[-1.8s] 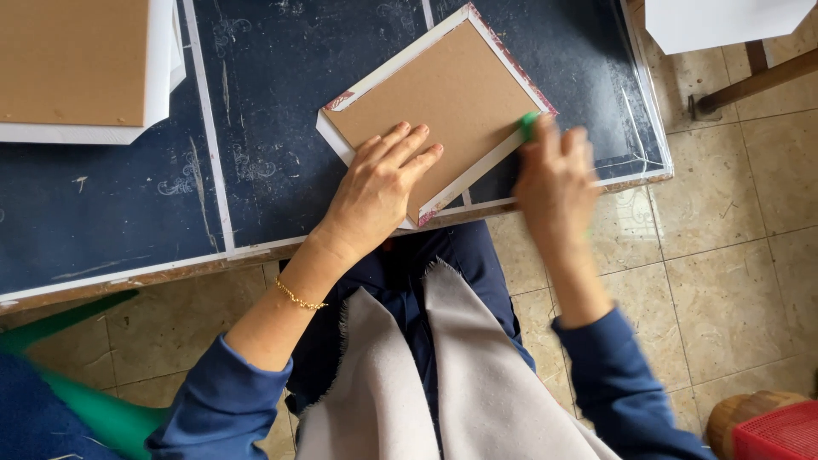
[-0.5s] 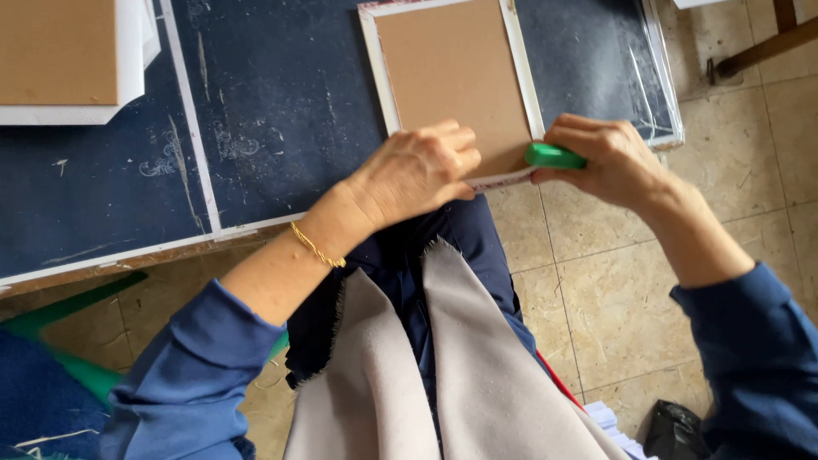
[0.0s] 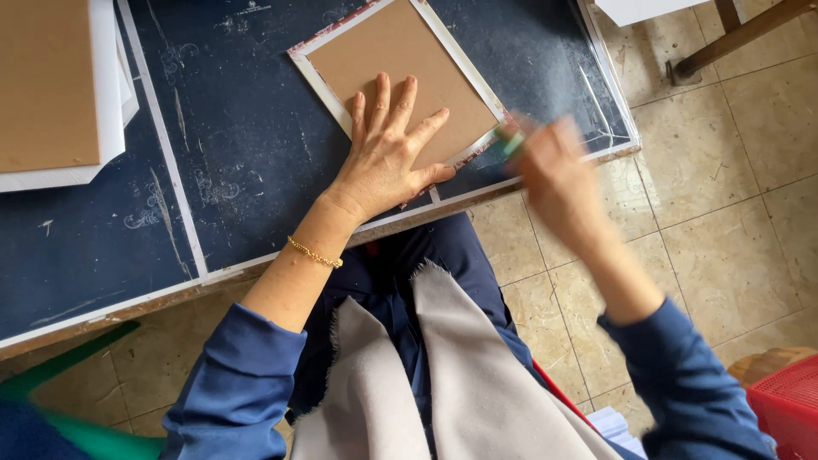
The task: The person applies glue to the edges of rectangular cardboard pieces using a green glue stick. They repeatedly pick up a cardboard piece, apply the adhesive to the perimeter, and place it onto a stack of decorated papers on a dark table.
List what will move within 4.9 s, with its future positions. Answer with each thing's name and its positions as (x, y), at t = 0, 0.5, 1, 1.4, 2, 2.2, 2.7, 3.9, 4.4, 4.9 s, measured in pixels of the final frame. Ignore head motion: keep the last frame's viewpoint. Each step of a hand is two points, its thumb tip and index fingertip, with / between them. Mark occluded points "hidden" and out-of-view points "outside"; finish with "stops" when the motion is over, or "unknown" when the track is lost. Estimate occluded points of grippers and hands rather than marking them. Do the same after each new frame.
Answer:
green plastic stick tool: (527, 156) (447, 212) (429, 253) (483, 281) (274, 112) (378, 48) (405, 32) (528, 66) (553, 167) (473, 169)
cardboard-backed floral invitation card: (399, 96) (401, 91) (404, 87) (412, 54) (318, 121) (314, 125) (326, 124) outside hidden hidden
cardboard-backed floral invitation card: (51, 83) (51, 83) (51, 83) (51, 83) (51, 83) (51, 83) (51, 83) outside (354, 119) (355, 126)
left hand: (453, 170)/(446, 110) (417, 140)/(443, 113) (460, 152)/(442, 131) (379, 178)/(382, 154) (303, 215)/(228, 149) (301, 210)/(246, 128) (330, 149)/(280, 44) (90, 56)/(76, 42) (444, 150)/(443, 142) (439, 163)/(418, 107)
right hand: (530, 139)/(519, 111) (438, 205)/(422, 175) (387, 255)/(379, 247) (477, 288)/(453, 268) (260, 110)/(229, 84) (345, 50)/(335, 23) (379, 30)/(362, 18) (502, 54)/(500, 25) (528, 152)/(525, 121) (453, 146)/(442, 115)

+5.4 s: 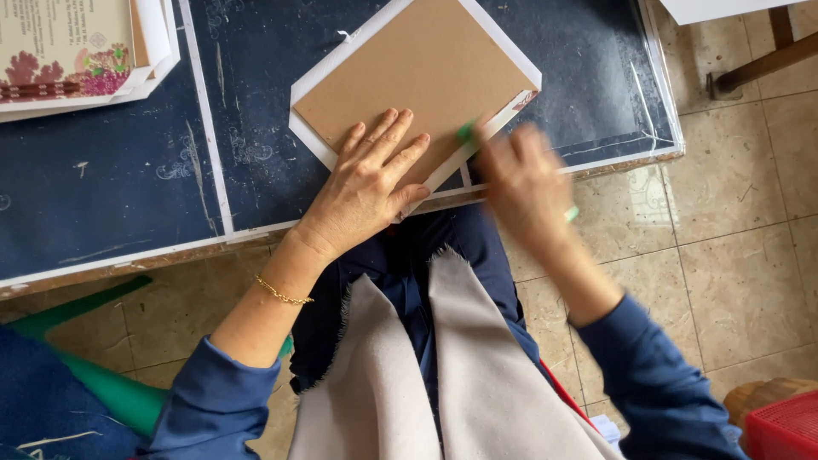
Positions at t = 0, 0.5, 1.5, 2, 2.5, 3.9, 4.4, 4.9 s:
green plastic stick tool: (505, 164) (429, 251) (611, 87) (531, 142) (546, 118) (601, 91) (543, 152) (544, 146)
cardboard-backed floral invitation card: (414, 100) (423, 105) (415, 75) (408, 71) (400, 80) (453, 77) (443, 78) (446, 76)
left hand: (425, 186)/(427, 138) (380, 107)/(371, 73) (493, 153)/(477, 78) (480, 154)/(469, 90) (435, 157)/(450, 125) (518, 141)/(503, 66) (489, 164)/(491, 97) (446, 178)/(452, 120)
right hand: (489, 159)/(478, 128) (414, 241)/(406, 207) (578, 91)/(596, 70) (512, 131)/(511, 101) (521, 127)/(525, 90) (572, 107)/(580, 82) (521, 140)/(521, 110) (510, 141)/(513, 113)

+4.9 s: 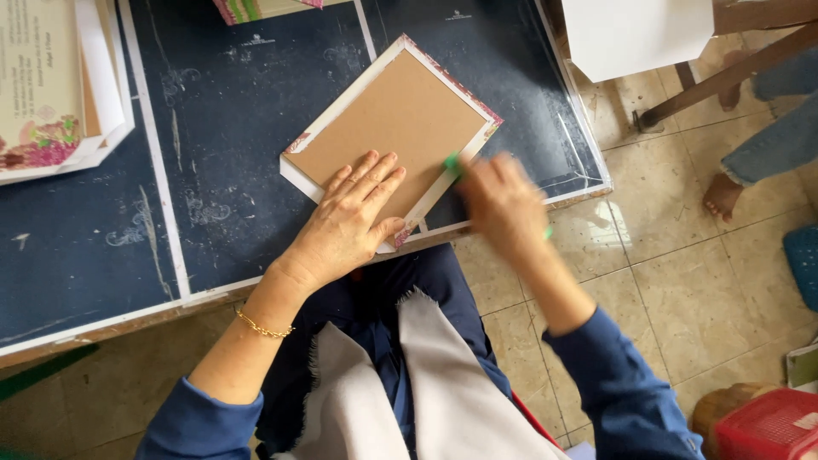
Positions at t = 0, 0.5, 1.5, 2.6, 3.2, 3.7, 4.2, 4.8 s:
green plastic stick tool: (488, 192) (446, 270) (507, 180) (450, 217) (407, 341) (407, 186) (426, 105) (439, 60)
cardboard-backed floral invitation card: (391, 141) (401, 146) (421, 153) (399, 119) (404, 149) (355, 155) (355, 166) (375, 177)
left hand: (403, 226)/(404, 172) (334, 156)/(350, 129) (449, 254)/(436, 217) (418, 219)/(417, 173) (436, 225)/(457, 208) (307, 231)/(215, 168) (335, 218)/(289, 165) (352, 162)/(320, 115)
right hand: (459, 188)/(458, 164) (425, 272)/(420, 234) (489, 207)/(505, 179) (448, 213)/(445, 185) (405, 346)/(398, 334) (389, 202)/(368, 181) (418, 108)/(407, 81) (418, 55)/(412, 34)

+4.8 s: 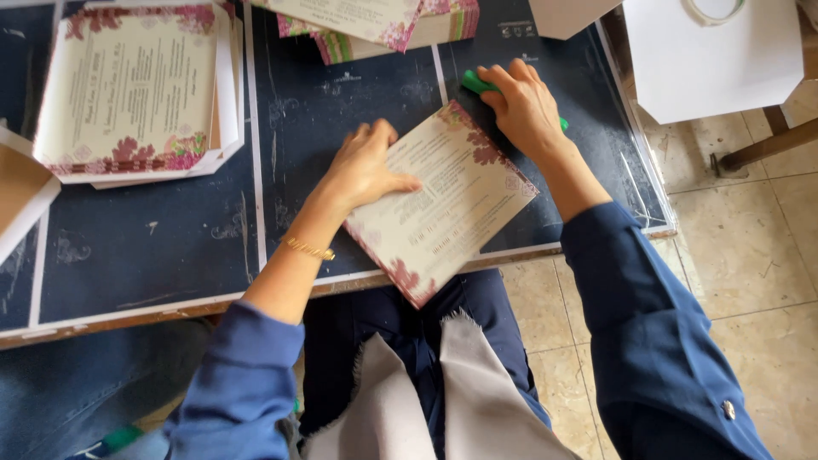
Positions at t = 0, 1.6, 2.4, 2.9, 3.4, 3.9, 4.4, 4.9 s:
green plastic stick tool: (509, 100) (598, 180) (572, 228) (537, 215) (535, 207) (500, 301) (548, 255) (554, 220)
cardboard-backed floral invitation card: (437, 202) hidden (368, 46) stops
cardboard-backed floral invitation card: (130, 87) (325, 153) (430, 180) (431, 178) (428, 182) (451, 204) (436, 198) (428, 158)
left hand: (419, 187)/(395, 144) (205, 77)/(225, 77) (487, 233)/(471, 203) (458, 254)/(454, 203) (413, 244)/(423, 221) (410, 230)/(402, 205) (496, 297)/(488, 256) (513, 201)/(498, 145)
right hand: (489, 95)/(485, 76) (577, 163)/(578, 141) (558, 226)/(555, 200) (515, 213)/(513, 183) (516, 217)/(517, 183) (486, 305)/(481, 268) (522, 284)/(524, 246) (528, 205)/(527, 181)

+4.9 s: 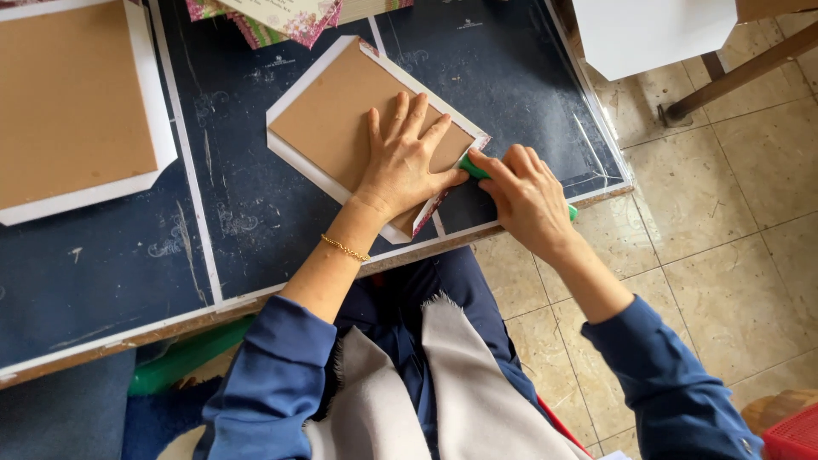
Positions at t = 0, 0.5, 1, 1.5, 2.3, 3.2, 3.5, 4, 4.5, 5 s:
green plastic stick tool: (511, 188) (507, 171) (451, 256) (532, 200) (505, 173) (405, 270) (473, 265) (506, 249) (503, 197) (534, 142)
cardboard-backed floral invitation card: (377, 138) (370, 143) (381, 141) (404, 189) (391, 151) (388, 150) (408, 159) (426, 164) (401, 154) (380, 133)
left hand: (469, 174)/(447, 117) (424, 223)/(417, 177) (326, 122)/(325, 99) (441, 263)/(434, 236) (455, 200)/(435, 134) (364, 192)/(387, 187) (330, 179)/(345, 161) (403, 263)/(401, 226) (425, 235)/(409, 241) (449, 193)/(430, 143)
right hand: (484, 176)/(481, 151) (477, 168)/(471, 137) (417, 264)/(432, 222) (506, 227)/(522, 207) (486, 168)/(483, 145) (384, 263)/(375, 232) (435, 274)/(444, 227) (505, 236)/(493, 221) (491, 208)/(502, 199) (513, 158)/(517, 130)

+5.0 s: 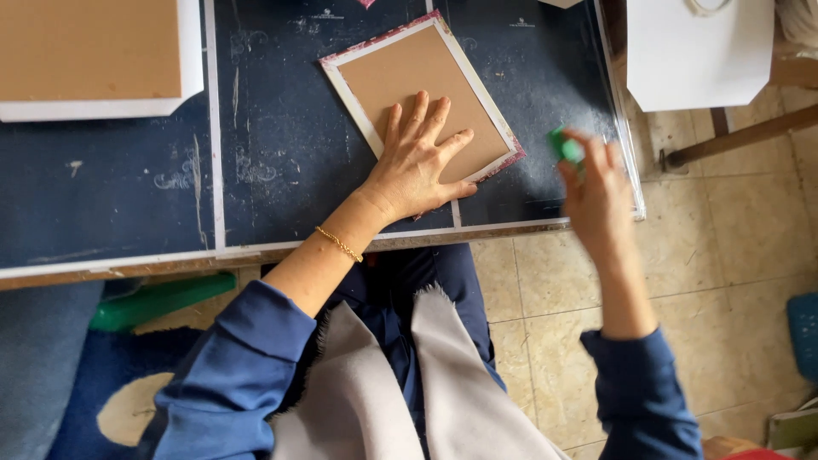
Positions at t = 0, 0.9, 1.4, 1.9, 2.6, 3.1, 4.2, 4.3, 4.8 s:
green plastic stick tool: (573, 153) (508, 182) (392, 305) (418, 350) (388, 182) (428, 69) outside (438, 33) (423, 8)
cardboard-backed floral invitation card: (422, 112) (417, 117) (422, 116) (381, 146) (364, 163) (366, 167) outside outside outside
cardboard-backed floral invitation card: (89, 46) (89, 46) (89, 46) (89, 46) (89, 46) (89, 46) (71, 1) stops
left hand: (478, 187)/(468, 133) (428, 198)/(436, 165) (466, 233)/(451, 194) (320, 60)/(320, 31) (279, 86)/(261, 46) (388, 219)/(374, 159) (214, 26)/outside (205, 29)/outside (176, 16)/(168, 2)
right hand: (549, 165)/(559, 138) (489, 188)/(488, 160) (384, 309)/(380, 297) (419, 343)/(387, 320) (352, 185)/(329, 173) (408, 63)/(396, 40) outside (402, 0)/(404, 11) outside

